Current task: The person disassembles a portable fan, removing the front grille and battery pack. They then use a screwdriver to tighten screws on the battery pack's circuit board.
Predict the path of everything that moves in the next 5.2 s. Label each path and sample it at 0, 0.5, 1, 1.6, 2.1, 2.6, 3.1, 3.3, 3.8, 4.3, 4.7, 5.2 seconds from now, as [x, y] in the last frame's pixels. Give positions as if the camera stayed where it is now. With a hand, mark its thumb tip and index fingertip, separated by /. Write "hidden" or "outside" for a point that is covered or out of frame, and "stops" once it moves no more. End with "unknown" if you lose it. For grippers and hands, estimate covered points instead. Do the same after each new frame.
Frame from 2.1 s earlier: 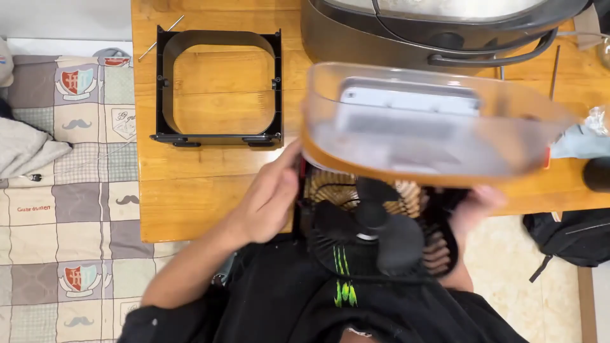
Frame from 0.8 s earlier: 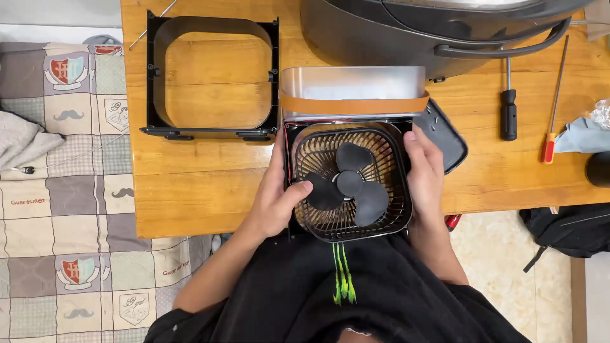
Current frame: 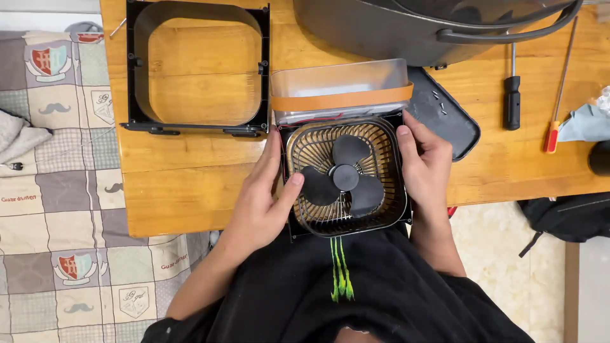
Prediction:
black fan with grille: [345, 177] [345, 177] [345, 176] [343, 176] [345, 176] [343, 173] [347, 170] [347, 169] [341, 172] [340, 171] [341, 171] [362, 187]
clear fan top unit with orange strap: [341, 91] [340, 91] [340, 91] [340, 91] [340, 91] [343, 88] [343, 89] [343, 88] [344, 87] [345, 86] [344, 87] [363, 105]
black square fan frame: [345, 175] [345, 176] [345, 175] [343, 175] [344, 176] [341, 172] [341, 172] [341, 172] [341, 172] [341, 172] [343, 172] [364, 187]
black oblong cover holding screws: [442, 114] [442, 114] [442, 114] [463, 119] [492, 126] stops
left hand: [297, 178]/[276, 133] [289, 191]/[292, 168] [288, 189]/[291, 175] [288, 187]/[292, 176] [289, 184]/[295, 176] [286, 178]/[293, 179] [281, 176]/[290, 177] [286, 173]/[293, 174] [284, 178]/[290, 169] [283, 160]/[282, 146] [284, 135]/[280, 129] [303, 147]/[303, 142]
right hand: [407, 130]/[403, 112] [407, 180]/[397, 149] [411, 165]/[411, 142] [455, 154]/[507, 107] [453, 158]/[485, 117] [401, 177]/[400, 152] [413, 174]/[419, 148] [417, 163]/[422, 140] [393, 143]/[402, 138] [408, 119]/[418, 112] [363, 114]/[383, 66] [371, 131]/[405, 70]

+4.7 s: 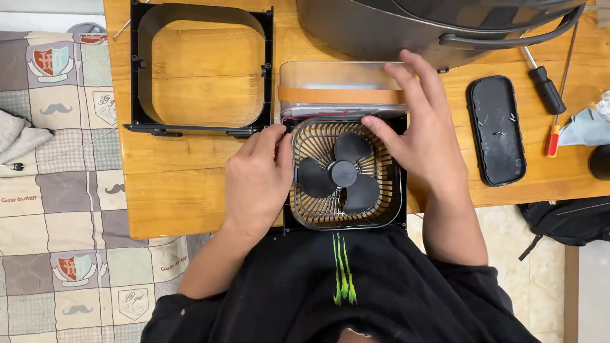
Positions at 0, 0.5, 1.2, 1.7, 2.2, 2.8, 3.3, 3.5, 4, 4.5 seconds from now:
black fan with grille: [343, 173] [364, 189] [356, 197] [357, 197] [355, 197] [352, 197] stops
clear fan top unit with orange strap: [347, 90] [365, 108] [365, 114] [364, 115] [362, 115] [359, 115] [357, 114] [357, 116] [363, 114] [362, 113]
black square fan frame: [345, 174] [366, 189] [355, 196] [356, 196] [355, 196] [351, 196] stops
left hand: [286, 137]/[283, 130] [305, 149]/[305, 144] [297, 149]/[299, 143] [295, 152]/[300, 145] [295, 148]/[298, 146] [293, 145]/[285, 166] [294, 148]/[286, 169] [292, 151]/[283, 174] [279, 150]/[282, 160] [288, 152]/[290, 121]
right hand: [365, 117]/[386, 68] [374, 133]/[408, 73] [372, 141]/[410, 92] [371, 141]/[408, 92] [371, 140]/[408, 92] [370, 141]/[405, 96] [370, 142]/[404, 93] [370, 140]/[403, 93] [385, 143]/[430, 88] [414, 131]/[435, 94]

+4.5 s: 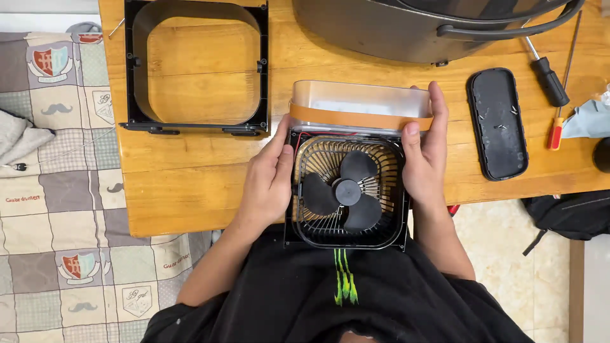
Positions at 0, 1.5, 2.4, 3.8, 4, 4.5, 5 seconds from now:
right hand: [413, 124]/[435, 86] [414, 127]/[429, 88] [418, 128]/[432, 88] [369, 149]/[399, 95] [365, 150]/[381, 103] [363, 141]/[349, 140] [359, 142]/[354, 140]

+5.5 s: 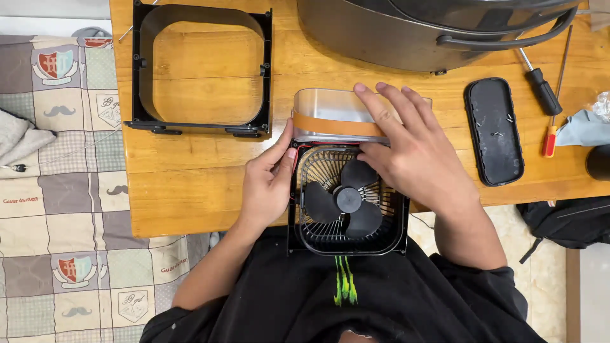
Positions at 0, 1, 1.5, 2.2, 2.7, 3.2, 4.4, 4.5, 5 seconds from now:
black fan with grille: [349, 200] [354, 198] [380, 194] [472, 190] [482, 189] [516, 197] [396, 184] [390, 182] [373, 187]
clear fan top unit with orange strap: [355, 115] [360, 118] [418, 106] [571, 101] [577, 105] [603, 133] [455, 97] [445, 99] [402, 99]
black square fan frame: [349, 199] [351, 198] [356, 193] [347, 190] [353, 193] [334, 192] [183, 38] stops
left hand: [294, 151]/[292, 122] [295, 153]/[289, 121] [296, 156]/[293, 128] [315, 268]/[303, 242] [315, 248]/[298, 236] [299, 267]/[282, 253] [170, 96]/[156, 97] [174, 98]/[161, 99] [170, 96]/[163, 103]
right hand: [358, 146]/[381, 154] [366, 151]/[377, 151] [415, 151]/[419, 147] [567, 170]/[561, 175] [576, 172]/[572, 172] [598, 196]/[583, 188] [443, 141]/[447, 140] [434, 137]/[437, 138] [401, 135]/[406, 136]

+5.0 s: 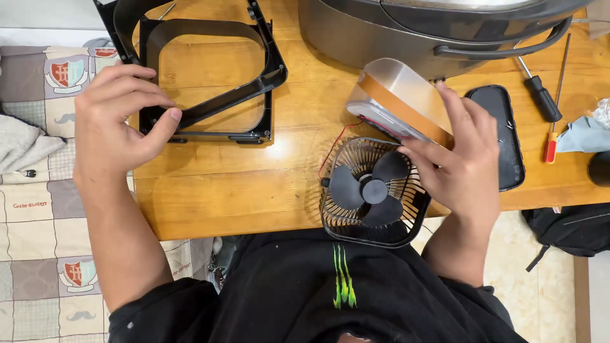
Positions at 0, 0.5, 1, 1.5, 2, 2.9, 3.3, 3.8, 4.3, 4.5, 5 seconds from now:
black fan with grille: [374, 191] [368, 186] [366, 185] [364, 183] [337, 220] [333, 196] [329, 183] [350, 164] [355, 141] [346, 140] [321, 138]
clear fan top unit with orange strap: [402, 105] [389, 99] [386, 97] [391, 97] [399, 105] [409, 120] [410, 134] [401, 145] [393, 149] [387, 152] [396, 158]
left hand: [176, 103]/[170, 109] [172, 96]/[164, 100] [337, 249]/[330, 224] [335, 220]/[331, 221] [293, 207]/[308, 211] [297, 163]/[302, 177] [335, 127]/[324, 139] [367, 99]/[357, 111] [364, 170]/[361, 114] [338, 220]/[334, 130] [282, 247]/[278, 258]
right hand: [402, 140]/[407, 141] [391, 136]/[393, 134] [388, 135]/[390, 133] [389, 136]/[393, 128] [419, 131]/[402, 132] [427, 140]/[411, 138] [429, 144]/[414, 135] [409, 157]/[409, 144] [394, 162]/[400, 151] [385, 166]/[393, 149] [413, 205]/[423, 218]

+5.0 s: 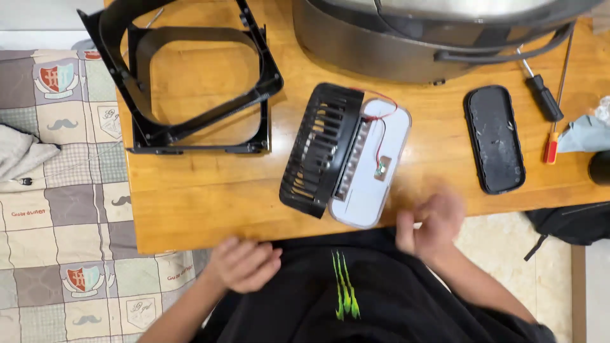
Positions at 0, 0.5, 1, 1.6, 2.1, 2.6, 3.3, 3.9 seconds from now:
black fan with grille: [320, 150] [320, 150] [320, 150] [320, 150] [320, 150] [305, 124] [344, 105] [376, 77]
clear fan top unit with orange strap: [372, 162] [372, 162] [372, 162] [372, 162] [372, 162] [395, 165] [370, 174] [380, 157]
left hand: [279, 252]/[276, 263] [253, 254]/[252, 252] [237, 252]/[234, 251] [236, 239]/[232, 240] [273, 230]/[260, 219] [309, 187]/[237, 150] [294, 147]/[268, 108] [316, 118]/[300, 75]
right hand: [408, 209]/[419, 222] [400, 231]/[397, 238] [406, 232]/[402, 231] [405, 224]/[400, 220] [404, 242]/[400, 231] [369, 218]/[381, 167] [340, 195]/[356, 173] [337, 165]/[339, 163]

